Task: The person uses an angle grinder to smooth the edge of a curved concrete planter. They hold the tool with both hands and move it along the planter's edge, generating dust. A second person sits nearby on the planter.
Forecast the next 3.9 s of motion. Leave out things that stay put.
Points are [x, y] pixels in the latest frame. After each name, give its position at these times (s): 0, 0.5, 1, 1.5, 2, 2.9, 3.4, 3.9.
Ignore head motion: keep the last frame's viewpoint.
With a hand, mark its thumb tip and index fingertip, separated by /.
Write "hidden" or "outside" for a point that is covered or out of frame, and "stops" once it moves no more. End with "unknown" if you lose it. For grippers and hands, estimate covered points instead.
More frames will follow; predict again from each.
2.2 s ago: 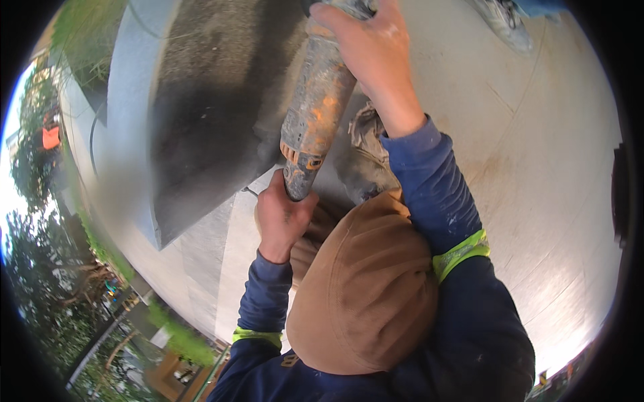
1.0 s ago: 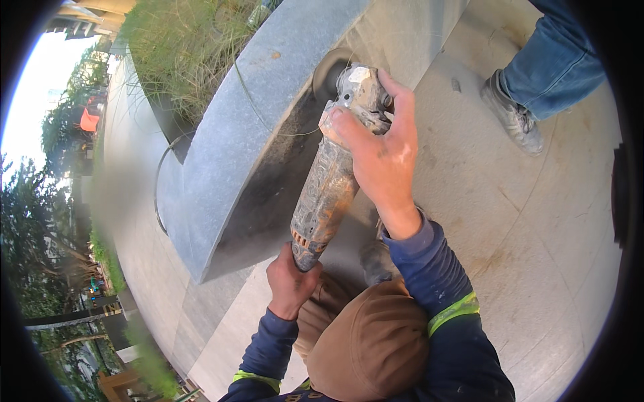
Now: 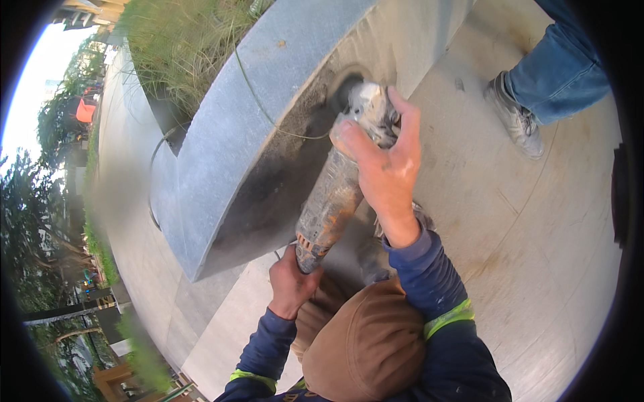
dusty orange and gray angle grinder: [341, 176] [342, 194] [341, 188] [338, 183] [340, 183] [337, 172] [342, 183] [337, 171]
right hand: [349, 128]/[388, 96] [352, 141]/[389, 120] [350, 137]/[385, 113] [347, 131]/[387, 103] [348, 131]/[386, 104] [342, 118]/[383, 85] [350, 127]/[388, 101] [344, 116]/[386, 85]

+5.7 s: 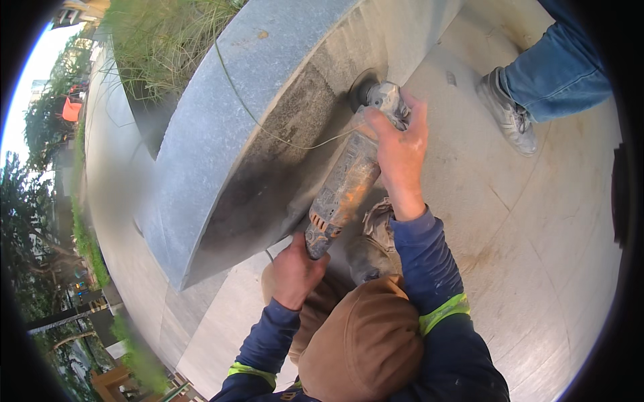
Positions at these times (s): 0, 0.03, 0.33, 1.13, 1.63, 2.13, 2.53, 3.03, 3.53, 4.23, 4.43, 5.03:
dusty orange and gray angle grinder: [353, 168] [354, 168] [351, 165] [346, 178] [344, 179] [346, 186] [348, 174] [346, 169] [345, 176] [362, 171] stops
right hand: [369, 107]/[401, 91] [370, 108]/[400, 93] [370, 105]/[402, 86] [361, 123]/[395, 102] [360, 130]/[394, 110] [363, 132]/[388, 118] [368, 117]/[394, 103] [364, 113]/[397, 96] [361, 123]/[394, 104] [381, 103]/[407, 82] [380, 99]/[405, 80] [376, 101]/[403, 82]

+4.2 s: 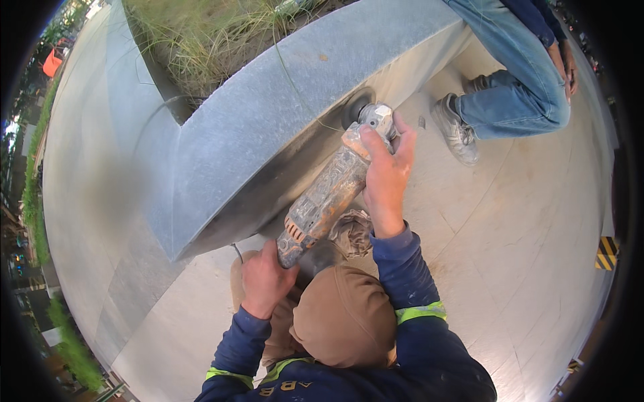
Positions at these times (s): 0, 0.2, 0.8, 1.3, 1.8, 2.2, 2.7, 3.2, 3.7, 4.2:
dusty orange and gray angle grinder: [335, 184] [335, 182] [333, 185] [323, 193] [321, 192] [320, 195] [319, 190] [316, 189] [314, 188] [311, 186]
left hand: [292, 263]/[278, 252] [288, 261]/[275, 249] [289, 264]/[272, 254] [283, 270]/[267, 262] [283, 271]/[266, 263] [280, 269]/[266, 260] [279, 264]/[264, 254] [276, 267]/[261, 253] stops
right hand: [368, 129]/[389, 117] [368, 126]/[388, 114] [364, 127]/[386, 116] [350, 139]/[374, 126] [348, 137]/[372, 121] [347, 142]/[374, 128] [351, 142]/[377, 127] [347, 140]/[375, 125] stops

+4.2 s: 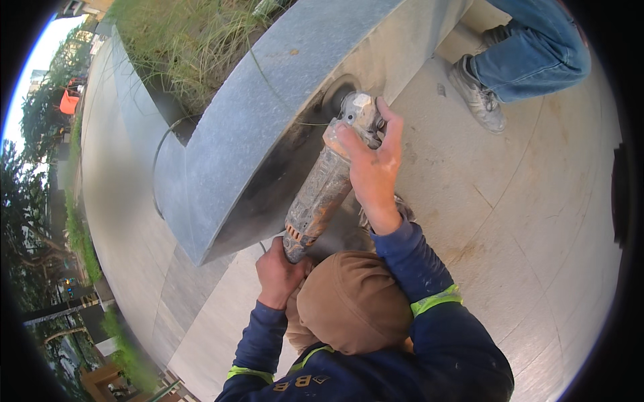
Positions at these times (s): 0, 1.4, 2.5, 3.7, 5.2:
dusty orange and gray angle grinder: [326, 176] [331, 186] [327, 186] [322, 182] [320, 188]
right hand: [342, 129]/[374, 106] [344, 137]/[373, 122] [339, 140]/[367, 123] [334, 139]/[364, 116] [334, 146]/[364, 122]

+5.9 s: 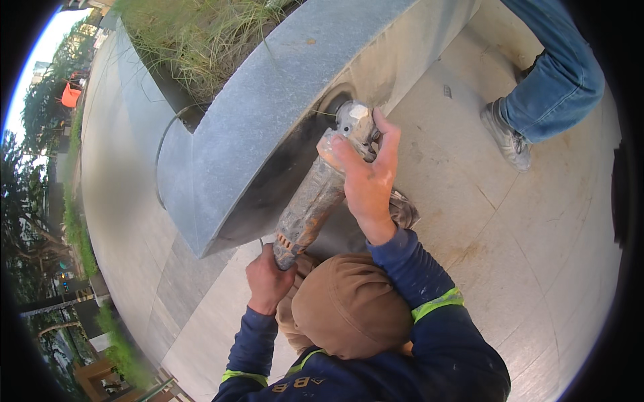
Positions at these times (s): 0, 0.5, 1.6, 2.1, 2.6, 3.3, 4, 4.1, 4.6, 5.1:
dusty orange and gray angle grinder: [321, 184] [317, 186] [319, 184] [324, 190] [324, 190] [321, 185] [318, 178] [327, 183] [332, 187] [314, 200]
left hand: [293, 262]/[278, 252] [292, 262]/[278, 254] [293, 261]/[279, 252] [296, 264]/[281, 256] [297, 263]/[282, 254] [295, 262]/[280, 254] [292, 259]/[277, 249] [294, 258]/[282, 249] [298, 262]/[285, 255] [288, 272]/[273, 264]
right hand: [337, 140]/[370, 115] [332, 142]/[365, 117] [332, 139]/[367, 112] [342, 138]/[372, 119] [343, 138]/[374, 121] [335, 137]/[373, 114] [335, 129]/[368, 107] [345, 135]/[373, 118] [354, 135]/[381, 123] [331, 155]/[363, 133]

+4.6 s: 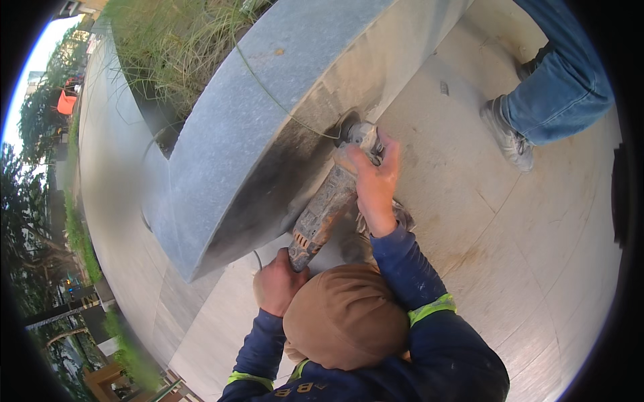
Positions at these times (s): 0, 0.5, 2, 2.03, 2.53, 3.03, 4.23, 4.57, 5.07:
dusty orange and gray angle grinder: [332, 195] [314, 209] [314, 211] [314, 212] [308, 213] [310, 213] [319, 217] stops
left hand: [302, 267]/[289, 261] [292, 278]/[277, 271] [284, 277]/[272, 273] [286, 278]/[274, 273] [286, 281]/[271, 273] [288, 278]/[273, 272] stops
right hand: [352, 144]/[378, 128] [329, 167]/[360, 141] [325, 168]/[361, 135] [327, 168]/[362, 138] [318, 174]/[356, 136] [323, 172]/[359, 140] [336, 171]/[366, 148] stops

